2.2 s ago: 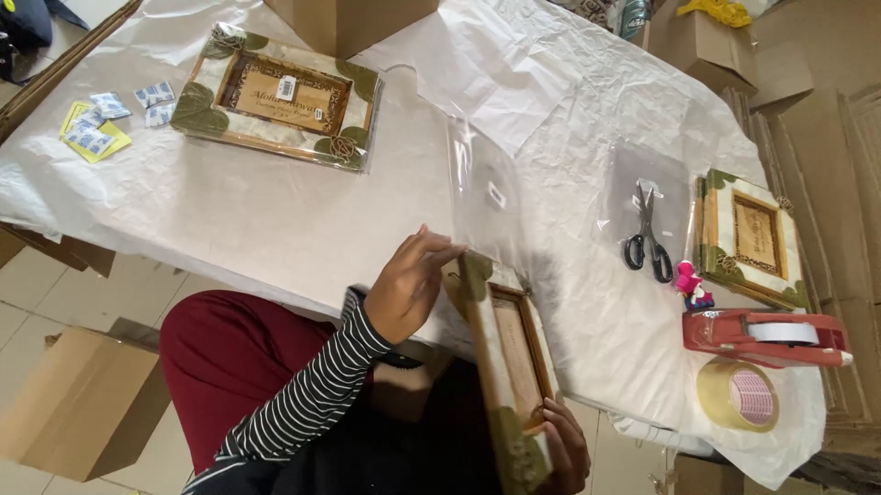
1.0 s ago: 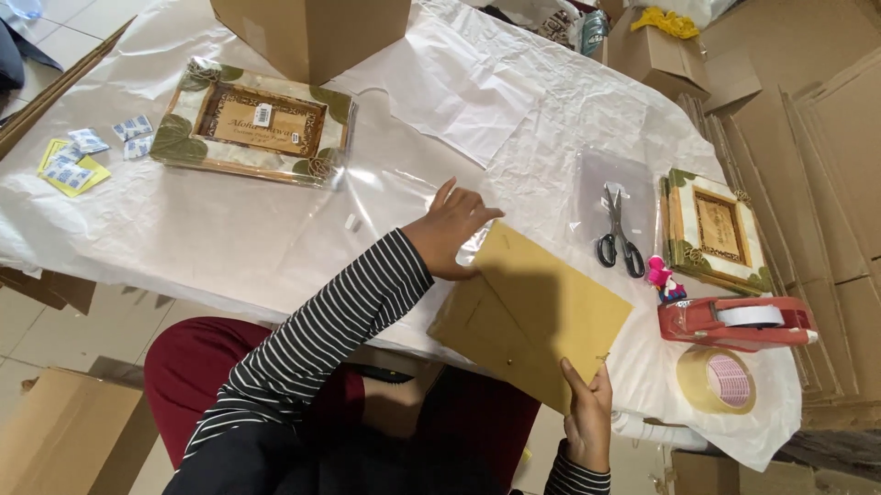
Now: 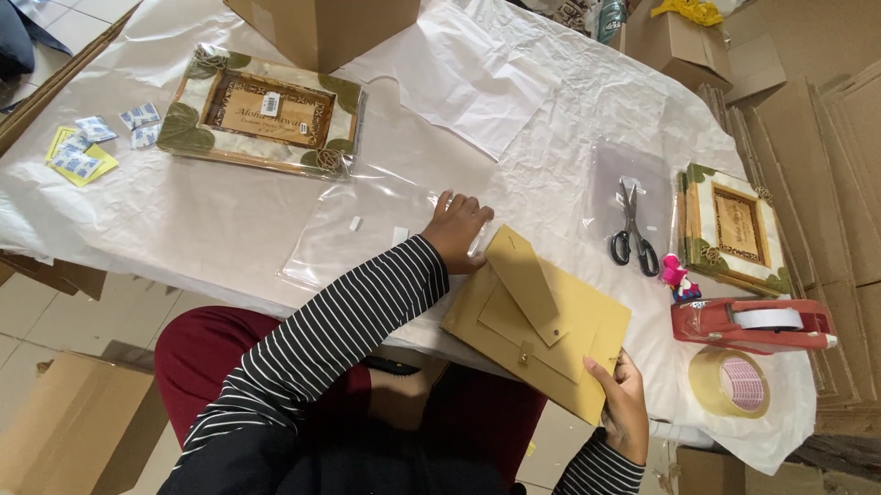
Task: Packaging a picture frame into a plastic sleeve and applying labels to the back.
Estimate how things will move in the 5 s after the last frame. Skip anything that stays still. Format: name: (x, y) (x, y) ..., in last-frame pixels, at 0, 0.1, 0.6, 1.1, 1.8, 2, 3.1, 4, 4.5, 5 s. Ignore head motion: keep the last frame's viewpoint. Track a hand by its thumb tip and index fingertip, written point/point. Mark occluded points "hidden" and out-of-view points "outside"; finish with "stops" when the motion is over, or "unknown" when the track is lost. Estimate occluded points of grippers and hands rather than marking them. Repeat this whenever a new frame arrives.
picture frame with green leaf corners and tan back: (540, 322) (540, 327) (551, 351) (560, 417) (527, 390) (524, 386) (531, 372) (530, 366) (566, 383) (548, 368)
clear plastic sleeve with barcode label: (379, 241) (378, 240) (404, 233) (421, 231) (415, 228) (419, 230) (432, 229) (426, 229) (465, 230) (474, 218)
left hand: (483, 257)/(489, 219) (487, 262)/(490, 219) (493, 260)/(514, 239) (494, 278)/(517, 264) (486, 277)/(494, 276) (487, 280)/(496, 277) (447, 308)/(484, 291) (426, 318)/(449, 313) (482, 312)/(479, 326) (454, 302)/(482, 287)
right hand: (587, 358)/(594, 336) (588, 363)/(597, 337) (592, 402)/(612, 376) (613, 479)/(629, 455) (584, 437)/(585, 404) (583, 432)/(586, 403) (579, 421)/(593, 391) (576, 410)/(587, 388) (595, 439)/(614, 427) (577, 425)/(593, 411)

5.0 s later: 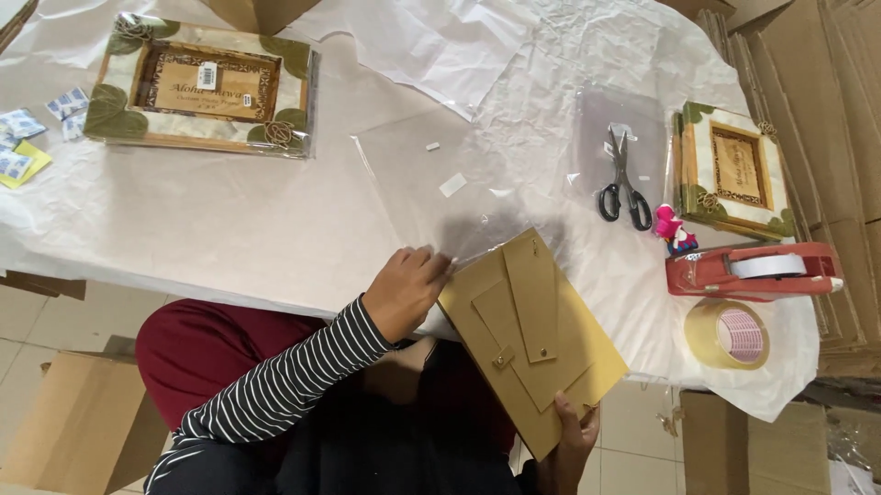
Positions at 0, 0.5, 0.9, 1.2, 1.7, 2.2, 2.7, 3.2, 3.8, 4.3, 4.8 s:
picture frame with green leaf corners and tan back: (531, 338) (523, 333) (518, 331) (515, 328) (516, 327) (515, 327) (511, 326) (511, 325) (511, 323) stops
clear plastic sleeve with barcode label: (439, 187) (436, 184) (439, 179) (442, 175) (445, 175) (444, 175) (445, 172) (450, 168) (448, 166) stops
left hand: (425, 279)/(454, 261) (413, 277)/(448, 253) (420, 266)/(447, 247) (412, 264)/(446, 243) (425, 261)/(449, 244) (421, 261)/(450, 242) (416, 257)/(437, 230) (407, 250)/(423, 239) (410, 249)/(423, 245) stops
right hand: (561, 396)/(579, 378) (549, 388)/(567, 373) (541, 386)/(560, 372) (532, 382)/(555, 367) (529, 382)/(552, 369) (531, 381)/(551, 367) (529, 379)/(556, 363) (526, 379)/(553, 367) (524, 375)/(552, 362) (521, 372)/(549, 359) (519, 370)/(547, 359)

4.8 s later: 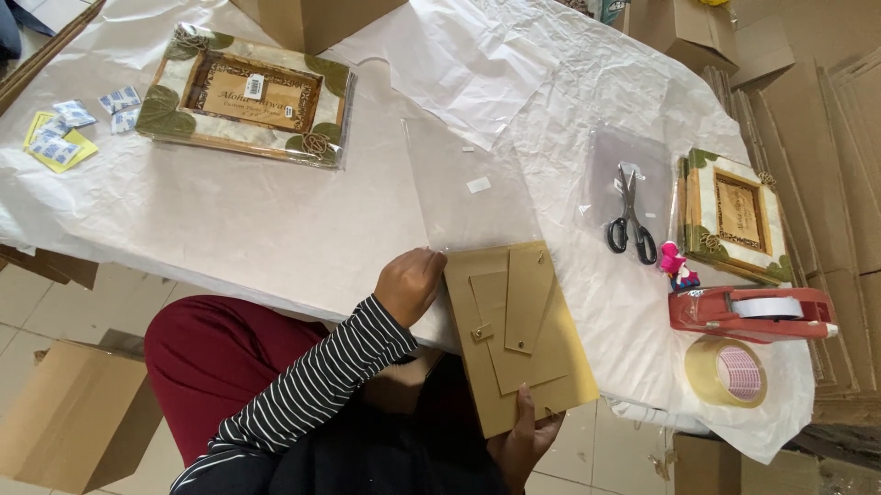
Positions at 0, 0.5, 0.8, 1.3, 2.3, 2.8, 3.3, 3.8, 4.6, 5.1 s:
picture frame with green leaf corners and tan back: (519, 337) (531, 337) (545, 344) (556, 347) (588, 368) (515, 367) (495, 357) (477, 354) (488, 213) (496, 200)
clear plastic sleeve with barcode label: (471, 184) (471, 183) (457, 181) (465, 189) (577, 131) (537, 108) (517, 121) (487, 123) (535, 13) (549, 12)
left hand: (430, 264)/(438, 264) (452, 266)/(466, 258) (485, 279)/(496, 279) (484, 311)/(491, 309) (524, 316)/(533, 250) (494, 300)/(522, 239) (435, 278)/(496, 241) (432, 273)/(450, 244) (454, 133)/(464, 112) (463, 128)/(473, 108)
right hand: (528, 388)/(554, 380) (541, 396)/(551, 387) (561, 408)/(570, 401) (556, 421)/(584, 403) unknown

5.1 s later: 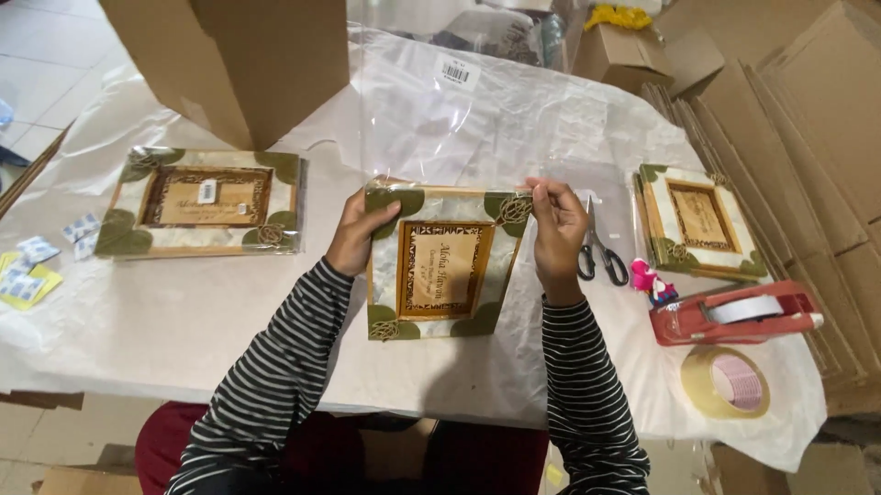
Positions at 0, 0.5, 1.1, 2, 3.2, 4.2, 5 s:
clear plastic sleeve with barcode label: (452, 89) (452, 110) (448, 106) (454, 108) (460, 109) stops
left hand: (399, 202)/(405, 181) (401, 219)/(404, 195) (403, 220)/(405, 196) (405, 223)/(408, 203) (400, 230)/(408, 216) (395, 216)/(401, 240) (392, 216)/(403, 233)
right hand: (539, 185)/(530, 177) (546, 201)/(548, 192) (530, 206)/(531, 201) (539, 210)/(545, 214) (492, 229)/(514, 215) (484, 227)/(521, 218) (511, 219)/(531, 216)

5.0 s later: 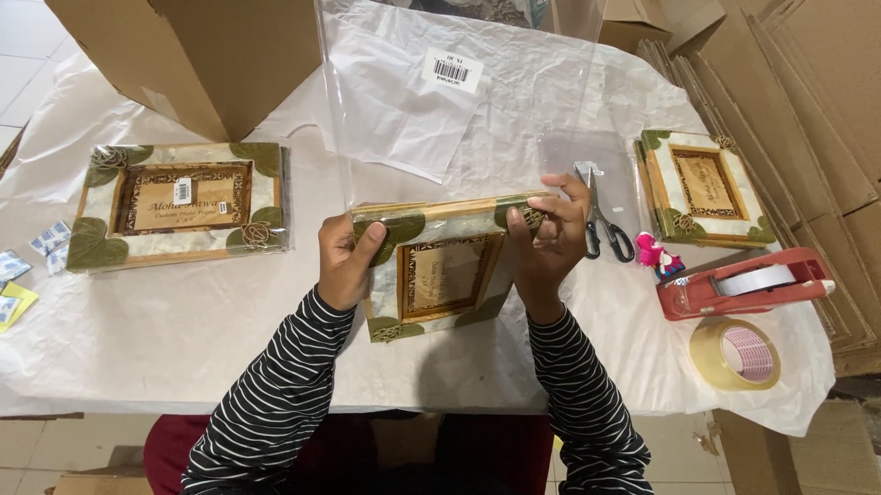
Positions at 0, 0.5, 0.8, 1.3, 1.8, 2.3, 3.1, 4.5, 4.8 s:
left hand: (382, 215)/(396, 231) (387, 221)/(401, 232) (389, 226)/(405, 230) (390, 233)/(406, 229) (388, 231)/(404, 228) (383, 232)/(398, 225) (366, 234)/(375, 206) (375, 248)/(369, 224) (364, 242)/(362, 216)
right hand: (512, 209)/(534, 205) (517, 208)/(536, 214) (531, 214)/(524, 223) (538, 215)/(530, 231) (531, 229)/(529, 238) (561, 211)/(549, 196) (557, 215)/(568, 194) (552, 229)/(549, 216) (550, 226)/(549, 212)

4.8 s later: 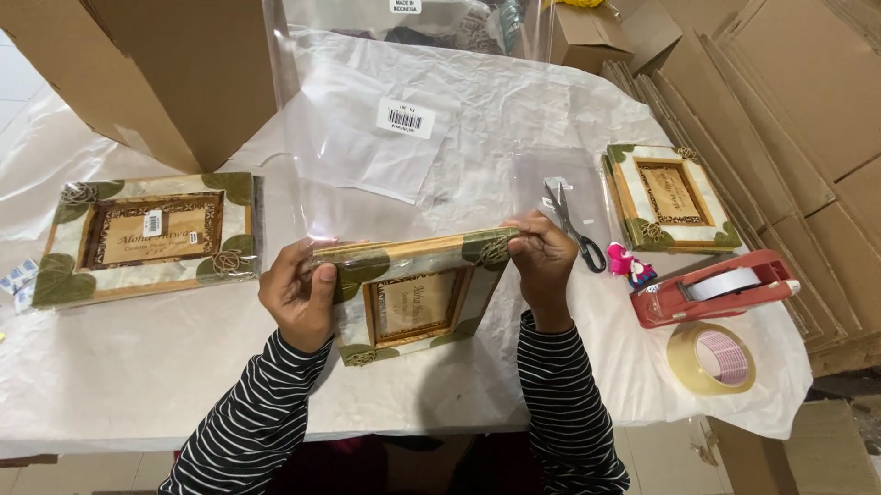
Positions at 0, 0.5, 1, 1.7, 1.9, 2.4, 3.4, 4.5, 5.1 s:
clear plastic sleeve with barcode label: (407, 115) (417, 112) (421, 116) (418, 115) (424, 114) (430, 114) (432, 131) (420, 138) (415, 145)
left hand: (323, 267)/(323, 242) (337, 272)/(293, 240) (334, 268)/(300, 251) (322, 271)/(317, 267) (321, 270)/(313, 269) (325, 270)/(319, 278) (329, 280)/(324, 289) (329, 287)/(323, 294) (329, 291)/(323, 297)
right hand: (509, 242)/(510, 228) (509, 247)/(509, 215) (520, 246)/(517, 220) (533, 249)/(521, 220) (531, 250)/(527, 223) (523, 256)/(520, 228) (552, 250)/(533, 245) (543, 248)/(534, 251) (542, 253)/(534, 256)

